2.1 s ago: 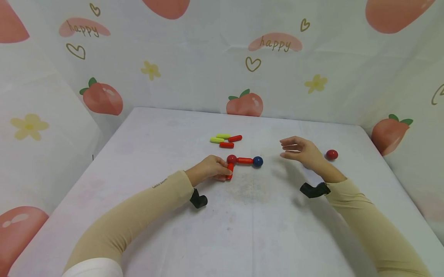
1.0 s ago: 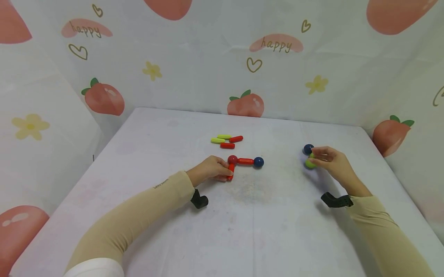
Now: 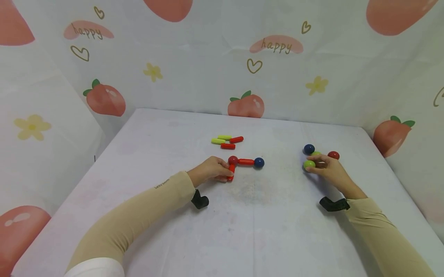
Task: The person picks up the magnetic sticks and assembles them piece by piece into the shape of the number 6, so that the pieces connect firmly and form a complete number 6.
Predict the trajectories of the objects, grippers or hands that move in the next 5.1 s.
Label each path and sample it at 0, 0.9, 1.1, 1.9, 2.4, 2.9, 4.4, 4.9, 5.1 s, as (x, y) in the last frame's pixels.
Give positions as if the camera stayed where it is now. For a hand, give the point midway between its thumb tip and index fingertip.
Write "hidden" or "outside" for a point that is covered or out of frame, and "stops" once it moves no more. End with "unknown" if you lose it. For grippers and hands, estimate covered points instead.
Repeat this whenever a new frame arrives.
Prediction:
lime green magnetic ball: (309, 165) (308, 165) (305, 163) (287, 167) (272, 172) (253, 179) (232, 185) stops
right hand: (306, 164) (304, 163) (302, 162) (283, 166) (268, 172) (249, 180) (232, 186) stops

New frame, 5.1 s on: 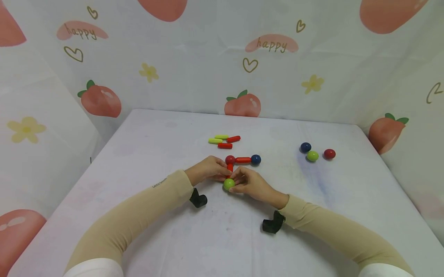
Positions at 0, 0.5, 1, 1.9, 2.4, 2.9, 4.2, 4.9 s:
yellow-green magnetic stick: (216, 141) (216, 141) (216, 141) (216, 141) (216, 141) (217, 141) (221, 138) (219, 164)
left hand: (228, 172) (229, 172) (227, 171) (208, 131) (212, 136) (214, 141) (217, 140) (216, 166)

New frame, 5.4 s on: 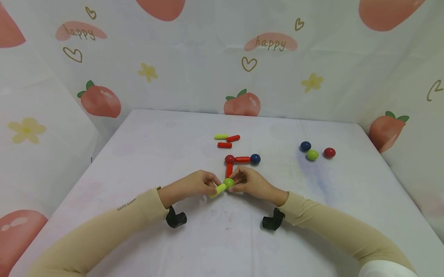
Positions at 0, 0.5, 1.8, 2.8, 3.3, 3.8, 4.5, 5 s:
yellow-green magnetic stick: (219, 189) (220, 200) (227, 199) stops
left hand: (215, 191) (218, 202) (225, 201) stops

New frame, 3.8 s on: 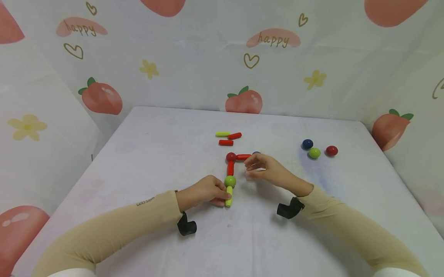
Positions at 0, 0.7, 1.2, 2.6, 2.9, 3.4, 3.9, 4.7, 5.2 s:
lime green magnetic ball: (314, 153) (314, 153) (314, 153) (314, 154) (315, 153) (306, 149) (290, 152) (259, 174) (242, 197)
right hand: (244, 170) (307, 133) (317, 141) (312, 151) (313, 150) (303, 147) (288, 150) (256, 174) (237, 199)

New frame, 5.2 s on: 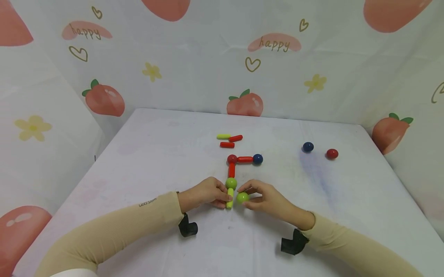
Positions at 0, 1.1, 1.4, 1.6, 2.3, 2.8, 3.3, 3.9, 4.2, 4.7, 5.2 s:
lime green magnetic ball: (243, 199) (231, 215) (230, 215) stops
right hand: (238, 200) (230, 216) (230, 216) (230, 216) (228, 216) (229, 216) (229, 216) (235, 191) (239, 170) (236, 146) (230, 142)

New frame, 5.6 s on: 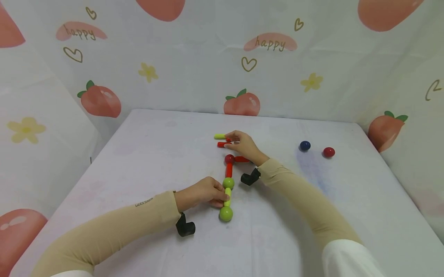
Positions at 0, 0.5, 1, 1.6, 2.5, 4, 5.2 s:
red magnetic stick: (223, 145) (223, 145) (223, 145) (224, 144) (244, 143) (244, 184) hidden
right hand: (223, 141) (221, 142) (222, 144) (224, 144) (243, 143) (243, 187) unknown

